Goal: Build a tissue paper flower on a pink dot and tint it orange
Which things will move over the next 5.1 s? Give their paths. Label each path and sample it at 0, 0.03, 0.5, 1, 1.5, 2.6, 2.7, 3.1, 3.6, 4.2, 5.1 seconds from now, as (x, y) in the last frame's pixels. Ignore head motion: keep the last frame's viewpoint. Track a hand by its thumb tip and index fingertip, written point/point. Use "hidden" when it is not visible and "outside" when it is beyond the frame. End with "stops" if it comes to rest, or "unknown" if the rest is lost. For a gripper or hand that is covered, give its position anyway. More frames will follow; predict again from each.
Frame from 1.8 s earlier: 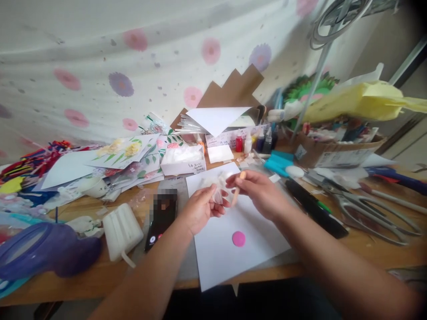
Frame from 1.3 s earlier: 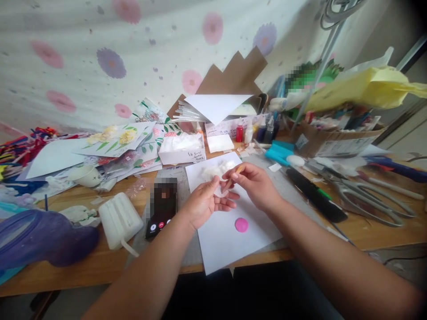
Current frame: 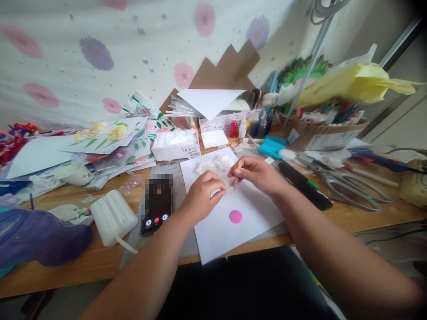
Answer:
short wooden stick: (238, 175) (238, 176) (233, 187) (233, 192) (234, 189) (238, 166) (233, 177) (232, 195) (232, 189) (229, 184) (229, 195)
small white tissue piece: (218, 191) (218, 192) (230, 203) (235, 206) (233, 206) (233, 206) (233, 206) (233, 206) hidden hidden hidden
small white tissue piece: hidden hidden hidden hidden hidden (177, 131) (182, 146) (218, 201) (229, 211) (230, 203) (232, 208)
left hand: (224, 191)/(226, 193) (225, 192)/(227, 195) (230, 205)/(231, 210) (230, 208)/(233, 213) (227, 200)/(229, 203) (176, 134)/(178, 136) (182, 146)/(183, 148) (212, 205)/(215, 208) (222, 212)/(224, 217) (215, 207)/(219, 212) (223, 212)/(225, 219)
right hand: (235, 170)/(238, 175) (234, 172)/(238, 177) (227, 182)/(236, 185) (228, 191)/(234, 192) (229, 184)/(236, 185) (240, 157)/(244, 165) (234, 169)/(237, 174) (227, 191)/(233, 192) (227, 183)/(235, 188) (226, 176)/(233, 181) (224, 190)/(232, 194)

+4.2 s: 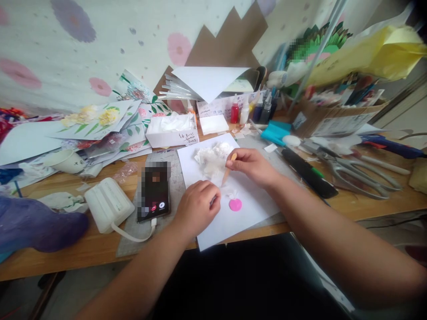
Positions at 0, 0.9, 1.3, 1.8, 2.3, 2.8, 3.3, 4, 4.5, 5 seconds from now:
short wooden stick: (228, 171) (228, 182) (228, 182) (234, 173) (239, 157) (228, 183) (227, 180) (230, 179) (227, 185) (226, 189)
small white tissue piece: hidden hidden hidden hidden (176, 121) (172, 129) (209, 192) (225, 199) (230, 204) (230, 201)
left hand: (214, 195)/(217, 200) (221, 200)/(224, 207) (223, 197)/(226, 202) (208, 187)/(212, 186) (176, 126)/(174, 123) (174, 130)/(170, 133) (208, 192)/(212, 194) (218, 204)/(227, 204) (224, 206)/(232, 208) (221, 205)/(226, 207)
right hand: (226, 163)/(233, 169) (222, 177)/(231, 181) (222, 176)/(231, 180) (228, 165)/(237, 169) (236, 148)/(243, 156) (223, 178)/(229, 181) (223, 175)/(230, 178) (224, 173)/(233, 176) (222, 182)/(230, 184) (219, 186)/(229, 187)

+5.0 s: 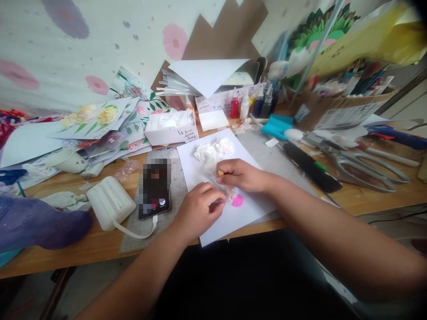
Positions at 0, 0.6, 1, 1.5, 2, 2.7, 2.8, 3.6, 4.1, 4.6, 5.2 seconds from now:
short wooden stick: (226, 185) (235, 158) (237, 156) (231, 183) (226, 182) (224, 185) (224, 185) (221, 185) (231, 167) (231, 166) (234, 158)
small white tissue piece: hidden hidden (173, 156) (173, 150) (222, 198) (225, 196) (226, 197) stops
left hand: (221, 201)/(226, 203) (212, 200)/(220, 197) (170, 160)/(173, 154) (172, 155)/(172, 159) (224, 204)/(223, 208) (217, 195)/(223, 198) (219, 195)/(224, 197) (219, 193)/(219, 196) (226, 208)/(237, 205) (219, 200)/(227, 197) (127, 199)/(138, 190)
right hand: (218, 182)/(229, 183) (232, 148)/(237, 157) (233, 146)/(238, 155) (227, 181)/(231, 181) (221, 179)/(228, 179) (220, 184)/(225, 188) (220, 184)/(225, 189) (213, 184)/(224, 187) (224, 156)/(233, 165) (227, 153)/(232, 163) (232, 147)/(237, 158)

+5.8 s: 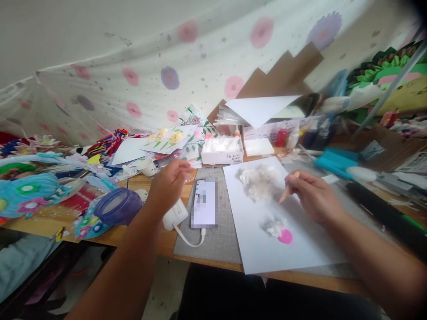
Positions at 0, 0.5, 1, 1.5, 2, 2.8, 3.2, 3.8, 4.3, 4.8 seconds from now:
short wooden stick: (288, 189) (288, 189) (225, 197) (217, 199) (218, 197) (218, 202) (221, 207) (223, 207) (224, 210) (225, 211)
left hand: (185, 172)/(190, 168) (218, 146)/(222, 141) (226, 146)/(227, 148) (226, 150)/(229, 149) (222, 147)/(226, 148) (222, 150)/(224, 149) (220, 143)/(223, 143) (222, 137)/(221, 139) (219, 135)/(220, 137) (216, 133)/(220, 134)
right hand: (286, 177)/(289, 187) (286, 179)/(290, 190) (222, 199)/(218, 201) (212, 200)/(216, 208) (212, 198)/(218, 205) (211, 202)/(216, 210) (212, 205)/(214, 213) (215, 206)/(218, 214) (216, 209)/(217, 215) (217, 210)/(219, 216)

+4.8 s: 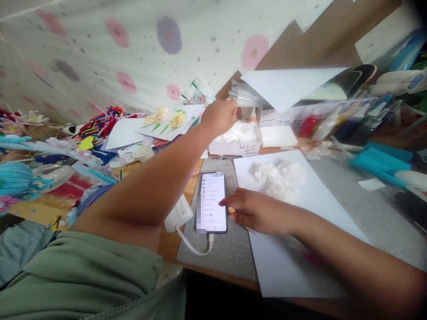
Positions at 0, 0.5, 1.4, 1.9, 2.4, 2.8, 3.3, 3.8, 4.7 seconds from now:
short wooden stick: (240, 220) (240, 221) (238, 216) (234, 209) (233, 211) (233, 211) (235, 209) (232, 233) (322, 210)
small white tissue piece: hidden hidden hidden hidden hidden hidden (233, 119) (236, 113) (290, 214)
left hand: (229, 116)/(233, 118) (229, 116)/(234, 119) (228, 134)/(235, 130) (228, 134)/(231, 135) (232, 124)/(234, 125) (237, 125)/(232, 126) (230, 123)/(233, 126) (239, 119)/(235, 120) (295, 225)/(284, 201)
right hand: (231, 219)/(232, 225) (229, 219)/(226, 223) (229, 216)/(231, 224) (228, 212)/(227, 218) (226, 212)/(223, 218) (226, 212)/(224, 218) (227, 212)/(224, 216) (225, 242)/(228, 247) (321, 193)/(313, 206)

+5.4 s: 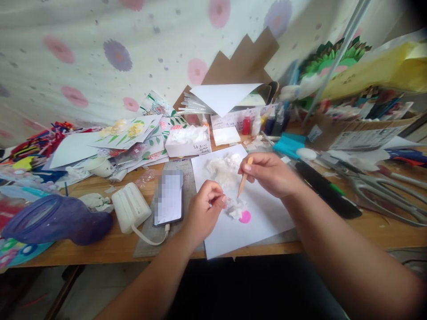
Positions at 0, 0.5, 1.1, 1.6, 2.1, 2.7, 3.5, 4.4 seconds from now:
short wooden stick: (244, 177) (257, 181) (262, 181) (254, 190) (252, 193) (254, 188) (253, 183) (252, 181)
small white tissue piece: (225, 200) (241, 198) (246, 202) (245, 204) (244, 206) stops
left hand: (226, 197)/(222, 197) (237, 199)/(246, 194) (243, 202)/(249, 204) (243, 203)/(252, 206) (242, 201)/(249, 200) (225, 200)/(233, 197) (147, 198)/(166, 198) (148, 193)/(165, 192)
right hand: (242, 167)/(245, 176) (255, 172)/(260, 181) (258, 171)/(263, 180) (251, 184)/(256, 191) (248, 188)/(253, 193) (249, 178)/(255, 187) (251, 171)/(256, 182) (251, 170)/(256, 179)

